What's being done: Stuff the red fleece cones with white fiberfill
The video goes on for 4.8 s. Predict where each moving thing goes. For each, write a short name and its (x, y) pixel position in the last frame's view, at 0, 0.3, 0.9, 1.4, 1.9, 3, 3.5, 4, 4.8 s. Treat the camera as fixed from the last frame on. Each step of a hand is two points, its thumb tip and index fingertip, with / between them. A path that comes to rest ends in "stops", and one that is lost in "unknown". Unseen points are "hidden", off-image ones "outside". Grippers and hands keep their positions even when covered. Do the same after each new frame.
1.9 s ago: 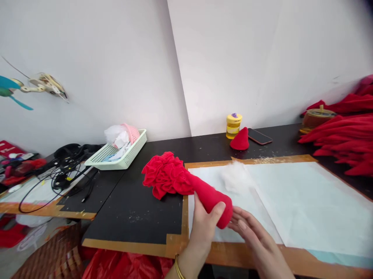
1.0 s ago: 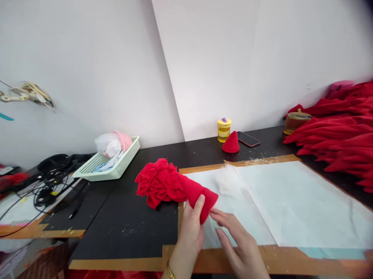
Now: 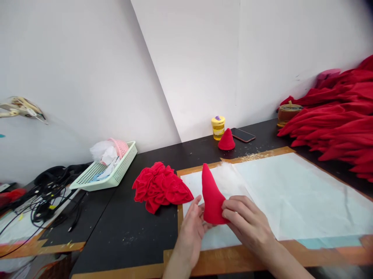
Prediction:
red fleece cone: (213, 199) (202, 206) (212, 206) (219, 216) (211, 212) (190, 206) (225, 195) (224, 193) (221, 189)
wad of white fiberfill: (228, 177) (228, 177) (228, 177) (228, 177) (228, 177) (228, 177) (255, 177) (298, 175) (241, 204)
left hand: (197, 201)/(207, 196) (199, 197)/(203, 192) (221, 214)/(215, 198) (214, 216)/(217, 206) (208, 221)/(214, 207) (196, 200)/(189, 193) (234, 193)/(233, 182) unknown
right hand: (226, 213)/(219, 218) (221, 229)/(218, 212) (226, 211)/(227, 226) (219, 219)/(218, 201) (226, 226)/(219, 203) (236, 193)/(235, 191) (230, 176)/(232, 181) (295, 163)/(297, 170) (241, 207)/(235, 196)

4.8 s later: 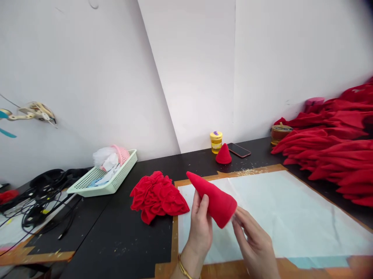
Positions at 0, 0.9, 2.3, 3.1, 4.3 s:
red fleece cone: (216, 200) (211, 211) (214, 213) (205, 219) (209, 213)
wad of white fiberfill: (234, 217) (228, 225) hidden hidden hidden
left hand: (206, 193)/(204, 181) (211, 198)/(211, 202) unknown
right hand: (234, 220)/(229, 208) (228, 225)/(226, 228) (214, 235)/(207, 212) (219, 218)/(220, 211) (213, 216)/(213, 214)

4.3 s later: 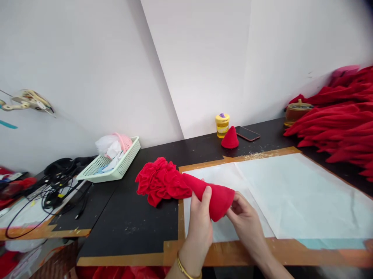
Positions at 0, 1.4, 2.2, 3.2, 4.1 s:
red fleece cone: (214, 198) (208, 202) (215, 197) (211, 196) (206, 204)
left hand: (209, 187)/(205, 179) (211, 200)/(203, 189) (215, 207)/(214, 201) (209, 211)/(204, 204) (196, 216)/(199, 213)
right hand: (219, 200)/(218, 199) (211, 202)/(210, 202) (209, 185)/(213, 193) (220, 205)/(221, 200) (220, 219)/(214, 216)

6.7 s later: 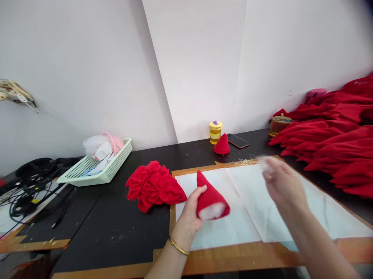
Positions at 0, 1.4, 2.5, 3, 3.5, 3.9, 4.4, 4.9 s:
red fleece cone: (210, 198) (186, 197) (199, 209) outside hidden hidden hidden hidden
red fleece cone: hidden hidden hidden (176, 197) (176, 197) (183, 208) (185, 204) (184, 203)
wad of white fiberfill: (263, 164) (194, 205) (206, 233) outside hidden hidden hidden hidden
wad of white fiberfill: hidden hidden hidden hidden hidden hidden (216, 203) (232, 200)
left hand: (204, 187)/(205, 186) (181, 190)/(189, 185) (198, 205)/(205, 203) outside outside (167, 202)/(167, 199) (174, 205)/(173, 202) (182, 196)/(188, 195)
right hand: (262, 163)/(267, 169) (209, 214)/(201, 200) (214, 213)/(203, 206) unknown

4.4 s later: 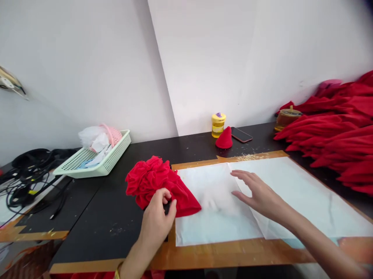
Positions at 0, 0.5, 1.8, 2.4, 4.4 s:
red fleece cone: (185, 199) (183, 197) (234, 190) (226, 192) (241, 197)
wad of white fiberfill: (217, 198) (233, 195) (234, 212) (246, 221) hidden
left hand: (173, 199)/(172, 196) (181, 191)/(188, 190) (232, 189)/(230, 189) (236, 192)/(239, 197) (228, 224)/(240, 223)
right hand: (233, 191)/(228, 177) (244, 197)/(230, 195) (248, 218)/(239, 215) (240, 204)/(237, 189) unknown

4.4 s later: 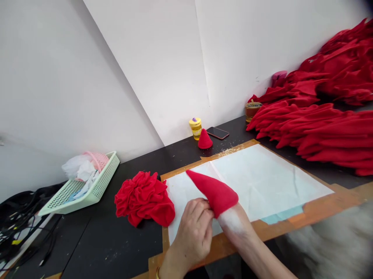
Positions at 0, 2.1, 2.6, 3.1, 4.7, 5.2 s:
red fleece cone: (216, 192) (211, 217) (205, 204) (192, 198) (191, 203) (198, 206)
wad of white fiberfill: hidden hidden (213, 236) (204, 223) (199, 222) (196, 220)
left hand: (207, 220)/(217, 216) (201, 194)/(203, 190) (185, 188)/(188, 187) (191, 194)/(191, 193) (203, 207)/(198, 211) (205, 222)/(194, 199)

